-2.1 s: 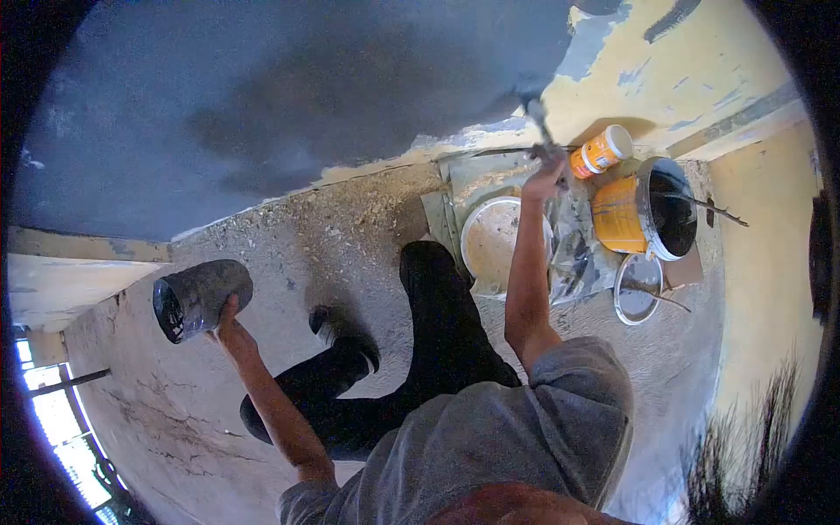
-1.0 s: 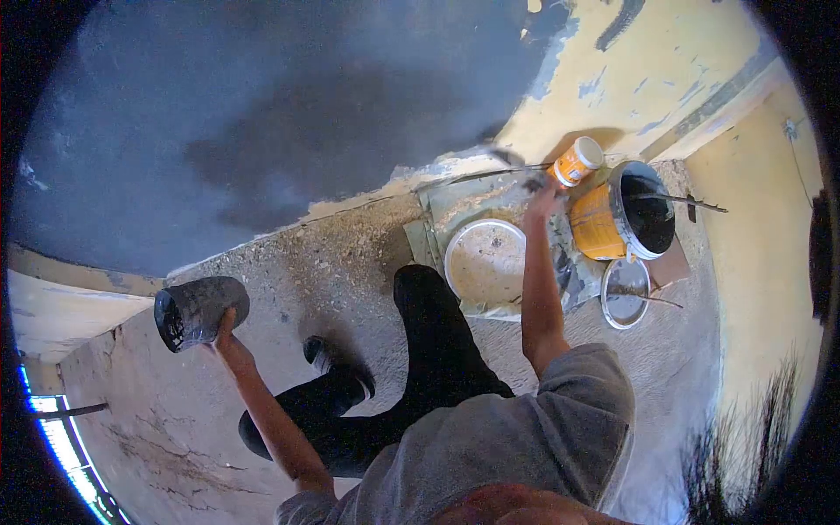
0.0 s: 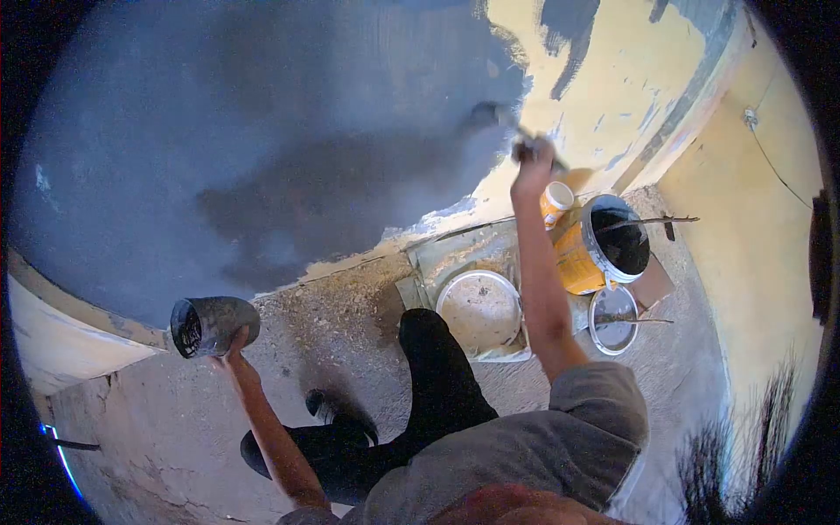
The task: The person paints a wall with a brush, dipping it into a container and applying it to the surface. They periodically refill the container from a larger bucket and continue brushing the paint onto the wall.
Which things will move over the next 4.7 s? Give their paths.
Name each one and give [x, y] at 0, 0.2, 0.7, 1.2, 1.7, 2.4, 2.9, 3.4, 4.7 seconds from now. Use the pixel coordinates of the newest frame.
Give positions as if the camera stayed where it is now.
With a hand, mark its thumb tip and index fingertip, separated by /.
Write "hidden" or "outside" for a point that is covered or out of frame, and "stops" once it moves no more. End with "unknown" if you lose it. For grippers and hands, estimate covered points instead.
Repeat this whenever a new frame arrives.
long-handled paintbrush: [517, 131] [552, 39] [502, 184] [605, 16] [521, 194] [556, 85] [589, 22] [567, 81] outside
left hand: [241, 333]/[209, 327] [232, 336]/[207, 330] [228, 336]/[197, 333] [231, 335]/[202, 327] [233, 335]/[205, 331] [236, 331]/[210, 326] [239, 331]/[210, 325] [228, 339]/[200, 334] [222, 335]/[200, 335]
right hand: [546, 142]/[535, 141] [596, 58]/[582, 55] [534, 187]/[526, 189] [633, 40]/[619, 34] [551, 182]/[544, 188] [582, 100]/[571, 105] [633, 21]/[627, 20] [600, 76]/[591, 82] outside

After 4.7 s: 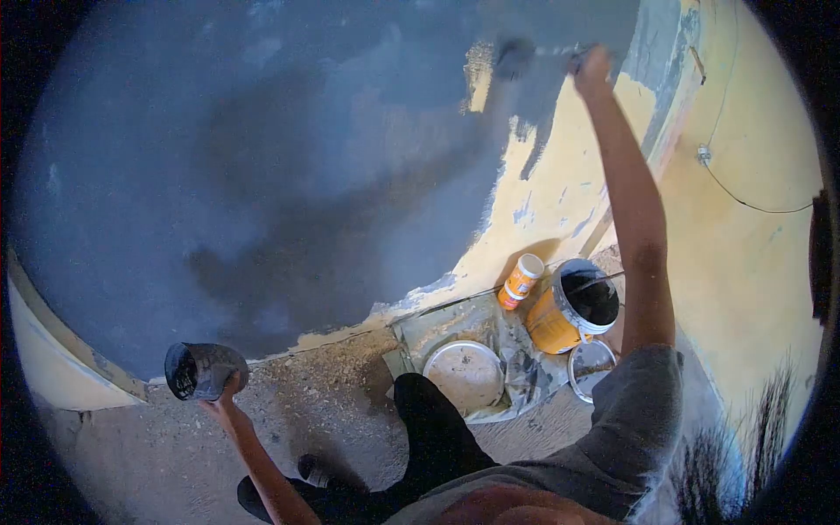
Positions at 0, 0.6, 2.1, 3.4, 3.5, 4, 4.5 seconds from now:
long-handled paintbrush: [551, 55] [525, 180] hidden [488, 139] [491, 174] [516, 266] [495, 229]
right hand: [584, 46]/[578, 46] [548, 161]/[545, 168] outside [512, 140]/[498, 145] [513, 173]/[503, 179] [515, 246]/[508, 260] [513, 161]/[514, 183]

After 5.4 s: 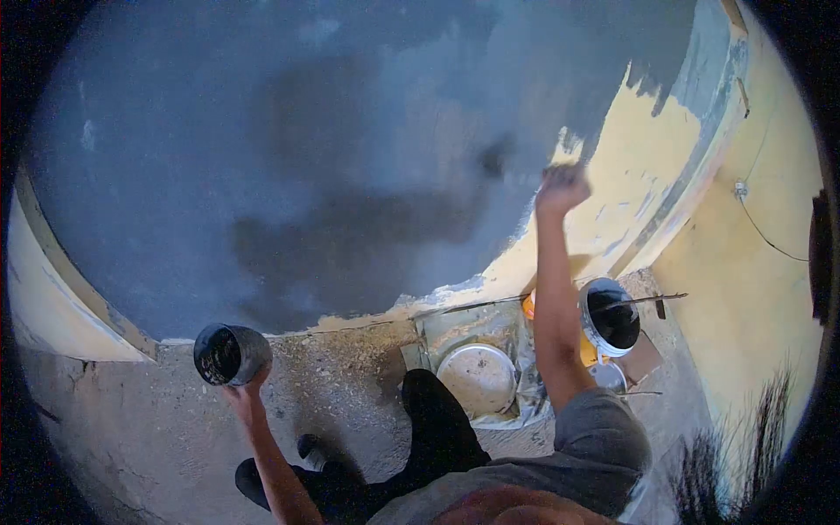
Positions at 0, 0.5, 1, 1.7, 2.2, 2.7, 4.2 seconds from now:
small gray paint container: [232, 354] [232, 365] [226, 371] [226, 386] [231, 372] [230, 378] [286, 430]
long-handled paintbrush: [537, 177] outside [505, 258] [531, 187] [634, 28] [507, 316] [251, 438]
left hand: [254, 371]/[227, 355] [253, 381]/[226, 367] [255, 392]/[230, 378] [257, 403]/[227, 391] [251, 385]/[223, 372] [252, 392]/[227, 376] [305, 450]/[261, 418]
right hand: [578, 165]/[567, 172] outside [530, 222]/[528, 234] [548, 196]/[544, 193] [662, 43]/[653, 40] [501, 309]/[509, 305] [248, 421]/[267, 424]

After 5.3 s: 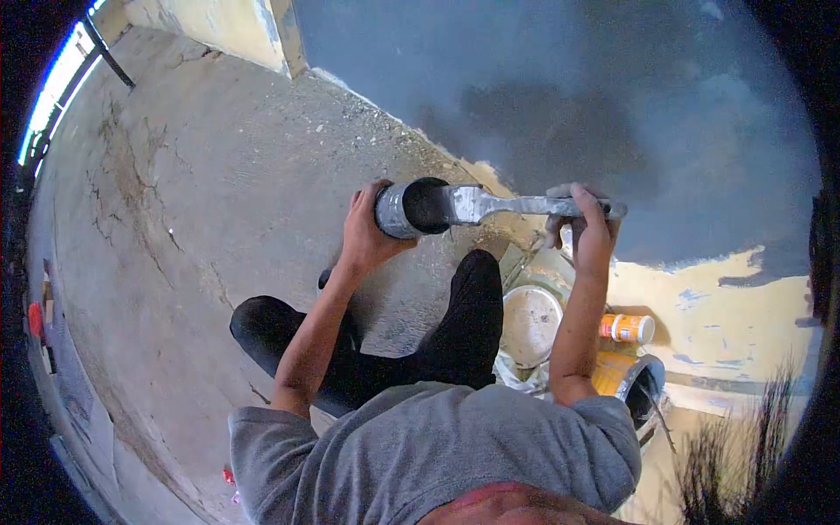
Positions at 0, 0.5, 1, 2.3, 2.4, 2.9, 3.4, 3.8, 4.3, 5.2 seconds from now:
small gray paint container: [413, 209] [411, 202] [417, 203] [403, 217] [404, 217] [397, 219] [400, 220] [408, 220] [394, 225] [375, 222]
long-handled paintbrush: [512, 205] [516, 215] [524, 223] [562, 242] [565, 240] [549, 242] [554, 237] [544, 254] [579, 253] [598, 291]
left hand: [410, 239]/[390, 187] [413, 231]/[388, 186] [413, 231]/[391, 182] [420, 243]/[397, 206] [421, 244]/[398, 207] [413, 245]/[388, 207] [414, 246]/[391, 208] [421, 247]/[404, 208] [409, 251]/[387, 214] [395, 246]/[374, 214]
right hand: [576, 187]/[554, 194] [579, 207]/[574, 213] [585, 218]/[585, 213] [564, 257]/[563, 256] [567, 255]/[566, 254] [545, 257]/[544, 257] [556, 253]/[554, 249] [549, 269]/[545, 265] [574, 278]/[580, 260] [579, 298]/[587, 294]

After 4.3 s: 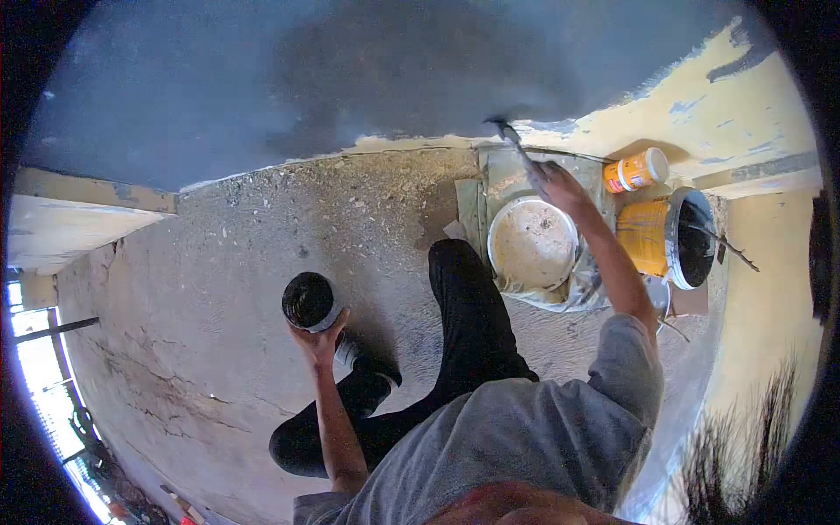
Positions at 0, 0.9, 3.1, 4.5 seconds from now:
small gray paint container: [312, 303] [292, 323] [295, 297] hidden
long-handled paintbrush: [521, 154] [575, 171] [497, 109] [487, 172]
left hand: [342, 315]/[301, 297] [324, 328]/[288, 314] [324, 312]/[280, 295] unknown
right hand: [537, 185]/[528, 162] [561, 194]/[566, 182] [521, 166]/[517, 140] [490, 201]/[483, 176]

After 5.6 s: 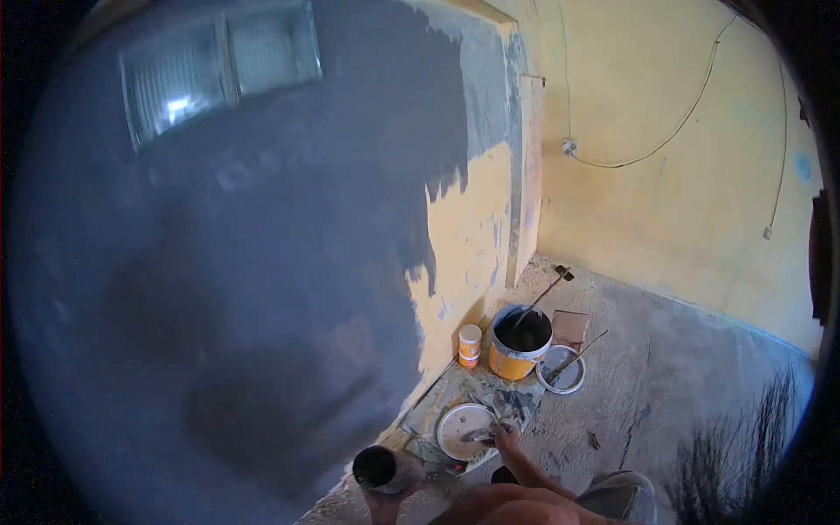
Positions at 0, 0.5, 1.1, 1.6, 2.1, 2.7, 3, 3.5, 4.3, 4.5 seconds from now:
small gray paint container: hidden [386, 497] [575, 432] [656, 333] [634, 249] [642, 265] [661, 285] [666, 276] [651, 270] [654, 263]
long-handled paintbrush: [486, 432] [548, 448] [683, 387] [696, 291] [667, 237] [623, 184] [652, 176] [669, 175] [678, 179] [678, 168]
right hand: [493, 422]/[490, 422] [560, 429]/[553, 441] [687, 371]/[682, 384] [711, 281]/[703, 292] [686, 227]/[677, 231] [642, 166]/[636, 171] [645, 141]/[647, 149] [658, 155]/[661, 162] [674, 168]/[677, 170] [674, 152]/[678, 158]

